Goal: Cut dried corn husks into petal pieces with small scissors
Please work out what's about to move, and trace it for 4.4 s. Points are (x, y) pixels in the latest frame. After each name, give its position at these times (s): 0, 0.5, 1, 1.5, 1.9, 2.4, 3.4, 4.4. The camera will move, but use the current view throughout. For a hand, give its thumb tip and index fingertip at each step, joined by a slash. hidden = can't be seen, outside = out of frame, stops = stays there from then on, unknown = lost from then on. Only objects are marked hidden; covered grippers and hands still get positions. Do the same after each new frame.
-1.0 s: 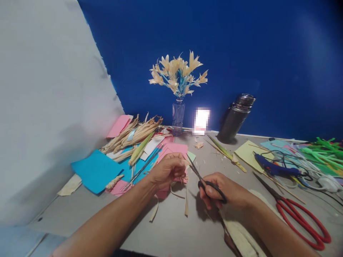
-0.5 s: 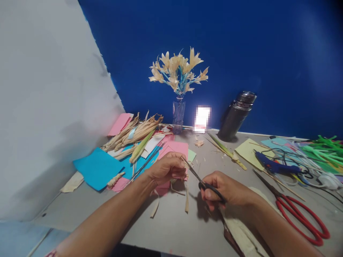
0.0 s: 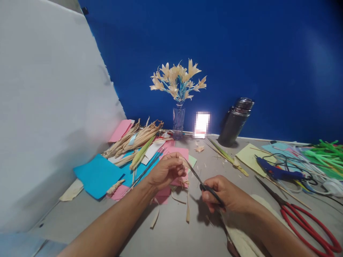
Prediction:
small black-handled scissors: (203, 186) (201, 186) (213, 168) (202, 175) (199, 182) (199, 183) (202, 179) (212, 170)
small corn husk petal piece: (182, 158) (182, 159) (195, 171) (195, 173) (187, 165) (186, 164) (191, 170) (199, 178)
left hand: (184, 163)/(179, 164) (184, 163)/(178, 163) (193, 169)/(187, 170) (196, 171)/(191, 173) (190, 169)/(186, 171) (189, 170)/(185, 170) (190, 170)/(186, 170) (202, 180)/(197, 183)
right hand: (199, 197)/(210, 206) (197, 196)/(209, 207) (201, 179)/(203, 172) (194, 182)/(199, 190) (194, 188)/(201, 201) (193, 192)/(204, 204) (194, 187)/(202, 195) (200, 181)/(204, 178)

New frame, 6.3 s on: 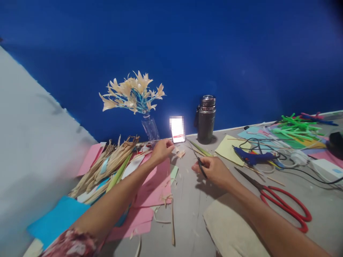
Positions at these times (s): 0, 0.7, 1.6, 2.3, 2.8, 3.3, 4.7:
small black-handled scissors: (200, 163) (186, 180) (195, 178) (179, 186) stops
long dried corn husk strip: (173, 223) (173, 223) (177, 191) (175, 201) (173, 203) (174, 189) (180, 185)
left hand: (176, 149)/(175, 149) (199, 192)/(201, 170) (168, 194)/(169, 199) (175, 198)/(170, 205) (174, 205)/(169, 215) (171, 198)/(170, 213) (169, 188)/(169, 195)
right hand: (192, 168)/(198, 172) (190, 180)/(197, 184) (204, 175)/(208, 178) (174, 195)/(180, 197) (181, 200)/(177, 203) (197, 174)/(194, 176) (192, 176)/(193, 185)

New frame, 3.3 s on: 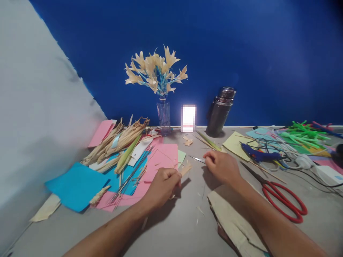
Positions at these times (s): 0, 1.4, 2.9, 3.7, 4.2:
long dried corn husk strip: (185, 170) (191, 166) (191, 167) (174, 171) (172, 175)
left hand: (181, 176)/(179, 189) (182, 168)/(179, 174) (181, 175)/(183, 173) (175, 159)/(177, 165) (180, 168)/(176, 168)
right hand: (206, 160)/(202, 162) (204, 161)/(204, 169) (204, 160)/(207, 171) (189, 180)/(179, 174) (214, 169)/(216, 168)

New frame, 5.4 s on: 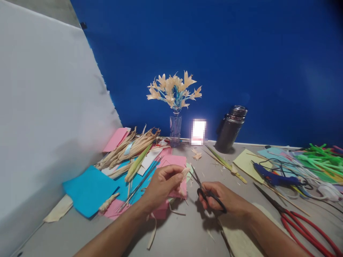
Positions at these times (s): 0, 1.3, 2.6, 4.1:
small black-handled scissors: (204, 191) (217, 182) (198, 201) (214, 181)
long dried corn husk strip: (183, 178) (199, 199) (179, 187) (194, 194)
left hand: (186, 176)/(186, 176) (195, 199)/(187, 202) (179, 167)/(181, 178) (193, 202)/(190, 198)
right hand: (205, 206)/(203, 203) (206, 200)/(206, 192) (194, 215)/(208, 211) (201, 198)/(202, 190)

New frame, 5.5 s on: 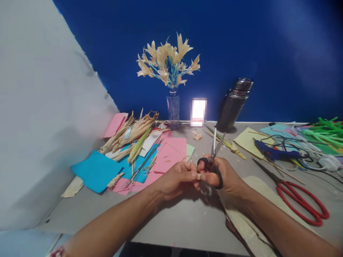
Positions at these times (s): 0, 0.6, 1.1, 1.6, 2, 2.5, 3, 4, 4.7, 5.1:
small black-handled scissors: (212, 160) (216, 158) (214, 160) (206, 160) (195, 169) (195, 172) (195, 172) (212, 159) (197, 179) (197, 180)
long dried corn husk strip: (198, 176) (196, 170) (194, 166) (191, 161) (183, 152) (183, 153) (181, 153) (194, 170) (179, 159) (177, 158)
left hand: (200, 177)/(193, 178) (198, 175)/(195, 176) (200, 170)/(195, 173) (196, 163)/(193, 166) (189, 156)/(184, 160) (187, 156)/(183, 160) (184, 157)/(180, 160) (192, 168)/(188, 170) (176, 155)/(173, 157) (175, 156)/(172, 158)
right hand: (199, 179)/(201, 171) (200, 171)/(204, 166) (199, 171)/(203, 165) (193, 172)/(199, 169) (194, 177)/(196, 189) (192, 180)/(196, 190) (189, 181)/(201, 191) (198, 171)/(201, 167) (196, 191)/(200, 197) (193, 193)/(203, 198)

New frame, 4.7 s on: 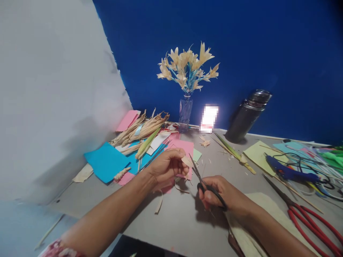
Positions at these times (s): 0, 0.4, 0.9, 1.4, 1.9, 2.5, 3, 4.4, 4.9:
small black-handled scissors: (204, 185) (204, 185) (204, 186) (204, 184) (206, 175) (207, 174) (209, 182) (206, 192) (207, 191)
long dried corn husk strip: (187, 161) (186, 161) (185, 162) (186, 159) (190, 152) (199, 159) (186, 162) (185, 168) (184, 166)
left hand: (185, 157)/(181, 158) (185, 158)/(181, 159) (184, 156)/(181, 159) (185, 154)/(180, 156) (187, 153)/(182, 153) (199, 166)/(193, 167) (183, 162)/(178, 161) stops
right hand: (203, 196)/(204, 204) (199, 198)/(208, 206) (199, 198)/(210, 205) (198, 194)/(210, 203) (209, 183)/(200, 191) (209, 182)/(199, 189) (212, 198)/(208, 202) (205, 211)/(212, 211) (202, 206)/(214, 208)

